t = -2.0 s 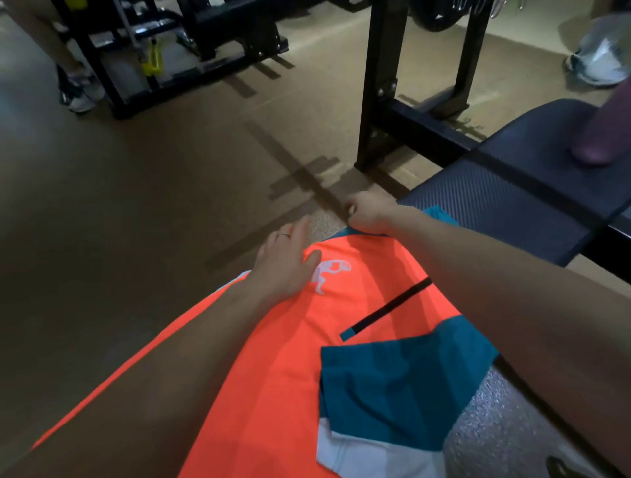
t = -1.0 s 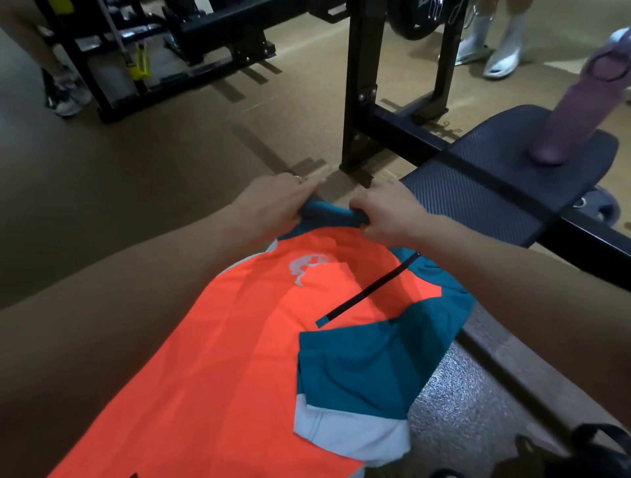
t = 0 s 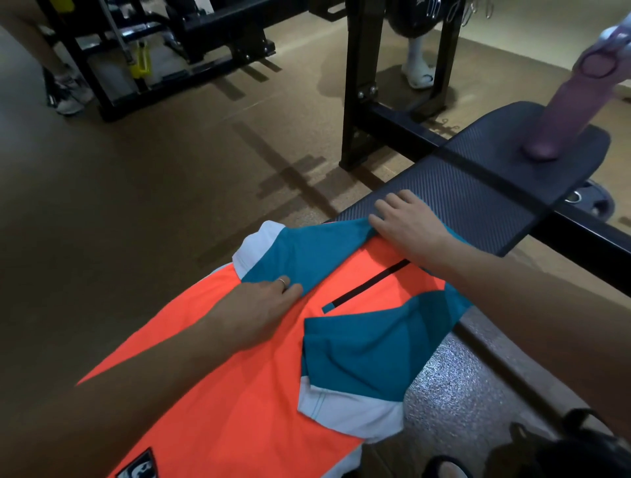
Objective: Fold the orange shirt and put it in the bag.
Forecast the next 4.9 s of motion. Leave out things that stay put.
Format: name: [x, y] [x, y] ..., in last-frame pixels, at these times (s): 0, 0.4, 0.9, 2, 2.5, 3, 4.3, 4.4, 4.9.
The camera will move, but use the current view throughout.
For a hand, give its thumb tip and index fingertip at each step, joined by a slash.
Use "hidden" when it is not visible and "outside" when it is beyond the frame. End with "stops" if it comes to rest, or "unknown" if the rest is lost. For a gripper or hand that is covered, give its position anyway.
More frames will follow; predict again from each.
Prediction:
orange and teal shirt: [281, 355] [273, 372] [267, 406] [248, 396] [253, 409] [328, 356] [373, 297] [373, 295] [370, 293]
left hand: [270, 312]/[287, 299] [284, 329]/[291, 314] [285, 378]/[276, 322] [55, 468]/outside [32, 434]/[67, 416] [274, 265]/[270, 256] [388, 193]/[390, 188] [384, 193]/[387, 187] [400, 203]/[396, 174]
right hand: [387, 228]/[378, 218] [382, 229]/[383, 222] [344, 286]/[338, 259] outside outside [380, 362]/[368, 353] [485, 258]/[482, 251] [488, 253]/[485, 247] [458, 242]/[464, 232]

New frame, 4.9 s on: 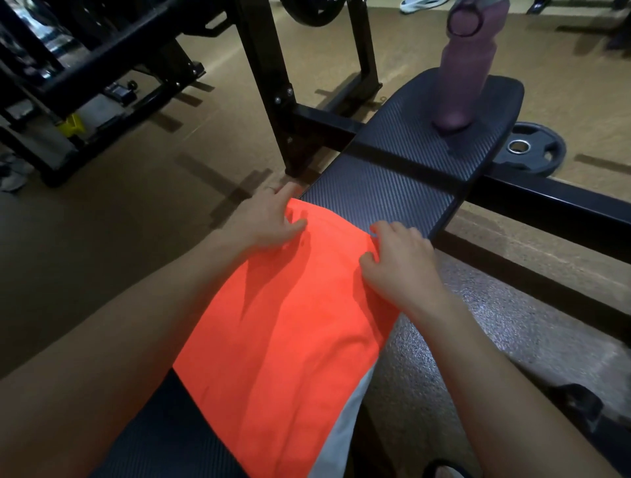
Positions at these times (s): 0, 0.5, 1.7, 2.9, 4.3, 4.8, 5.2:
orange and teal shirt: [291, 330] [282, 326] [286, 332] [69, 304] [186, 464] [196, 450] [200, 445]
left hand: [304, 222]/[298, 189] [267, 226]/[253, 231] [209, 363]/[162, 363] outside outside [69, 475]/[67, 476] [80, 444]/[69, 447]
right hand: [369, 253]/[377, 237] [351, 253]/[365, 234] [344, 251]/[353, 236] [176, 237]/[218, 174] [287, 399]/[302, 386] [264, 345]/[276, 317] [232, 344]/[233, 300]

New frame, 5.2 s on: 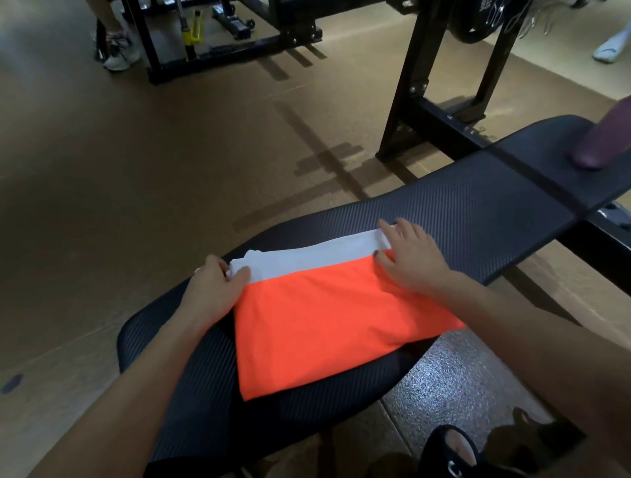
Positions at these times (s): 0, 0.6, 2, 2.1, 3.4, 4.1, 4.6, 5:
orange and teal shirt: [330, 310] [336, 312] [409, 310] [418, 306] [381, 344] outside outside outside
left hand: [247, 270]/[230, 271] [240, 275]/[240, 267] [423, 251]/[388, 229] [416, 231]/[391, 235] [348, 314]/[316, 302] outside/[478, 453] outside outside
right hand: [378, 249]/[382, 220] [381, 258]/[378, 230] [445, 243]/[404, 249] [441, 232]/[415, 249] [407, 329]/[416, 298] outside outside outside

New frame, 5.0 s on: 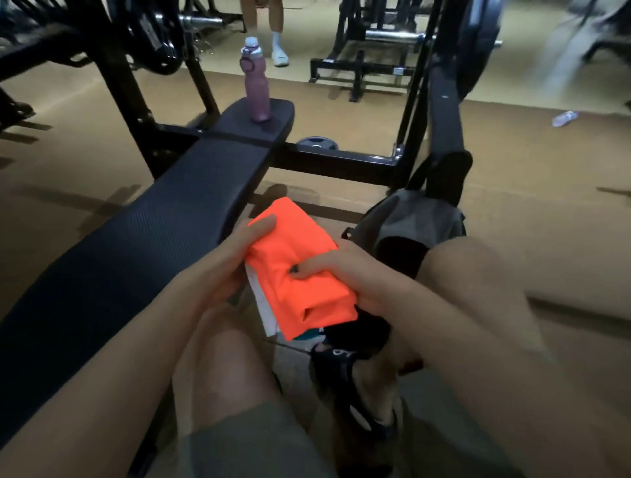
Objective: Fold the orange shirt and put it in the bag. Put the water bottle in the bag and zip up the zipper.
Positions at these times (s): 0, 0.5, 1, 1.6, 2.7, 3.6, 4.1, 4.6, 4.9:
orange and teal shirt: [298, 268] [343, 304] [387, 328] [385, 296] [382, 292] [378, 304] stops
gray and black backpack: [399, 251] [399, 251] [399, 251] [422, 251] [419, 249] [395, 330] stops
left hand: [283, 220]/[282, 231] [348, 278]/[327, 271] [400, 303]/[387, 300] [368, 283]/[366, 292] [361, 301]/[357, 305] [260, 170]/[251, 159] [251, 161]/[238, 154] stops
right hand: [293, 280]/[290, 257] [342, 298]/[345, 294] [391, 317]/[384, 319] [390, 284]/[391, 293] [401, 290]/[408, 288] [270, 150]/[280, 137] [245, 127]/[267, 122] [246, 108]/[271, 100] [247, 117]/[265, 110]

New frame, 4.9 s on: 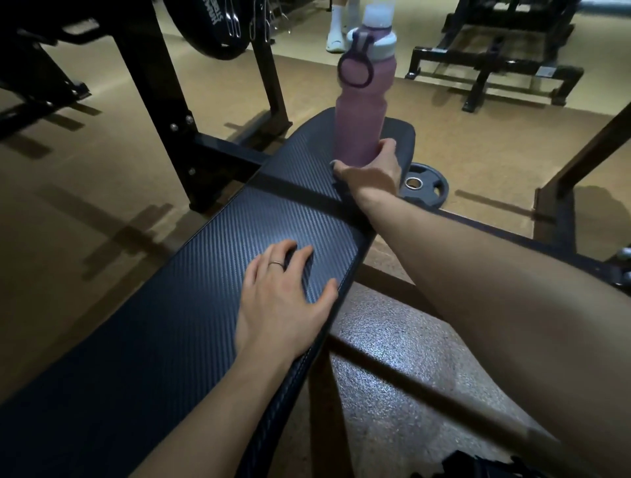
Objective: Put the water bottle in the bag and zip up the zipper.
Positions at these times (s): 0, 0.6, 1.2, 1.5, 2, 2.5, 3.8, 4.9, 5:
purple water bottle: [363, 94] outside hidden hidden hidden hidden hidden hidden hidden
gray and black backpack: [483, 468] [483, 468] [483, 468] [483, 468] [483, 468] outside outside outside outside
right hand: [333, 161]/[370, 148] outside unknown

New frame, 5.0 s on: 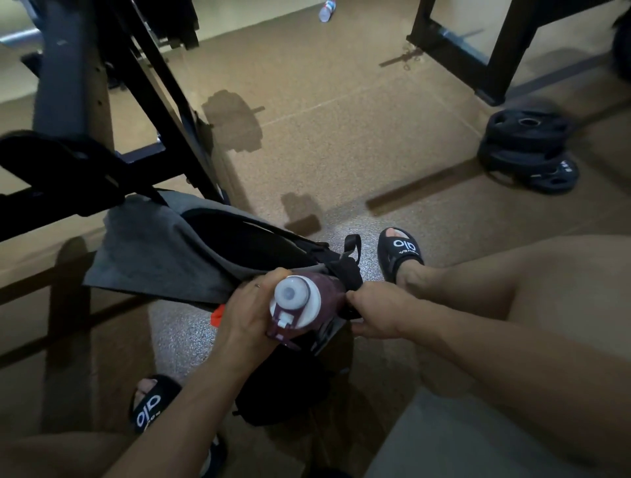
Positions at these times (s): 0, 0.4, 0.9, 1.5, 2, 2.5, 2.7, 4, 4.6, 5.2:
purple water bottle: [304, 306] [296, 308] [281, 297] [301, 276] [308, 303] [313, 290] [287, 279] stops
gray and black backpack: [237, 281] [230, 288] [212, 281] [226, 311] [223, 283] [231, 298] [231, 299] [210, 302] [209, 297] [202, 300]
left hand: [289, 311]/[298, 279] [319, 317]/[303, 284] [320, 324]/[323, 256] [304, 289]/[291, 250] [292, 331]/[297, 299] [310, 333]/[317, 305] [290, 371]/[285, 353] [293, 331]/[289, 332] [267, 338]/[278, 327] [273, 325]/[269, 322]
right hand: [349, 319]/[354, 301] [322, 325]/[343, 315] [320, 322]/[342, 310] [345, 315]/[342, 303] [348, 323]/[343, 318] [350, 317]/[347, 306] [344, 315]/[344, 303] [300, 324]/[294, 329] [292, 322]/[289, 320] [298, 323]/[295, 325]

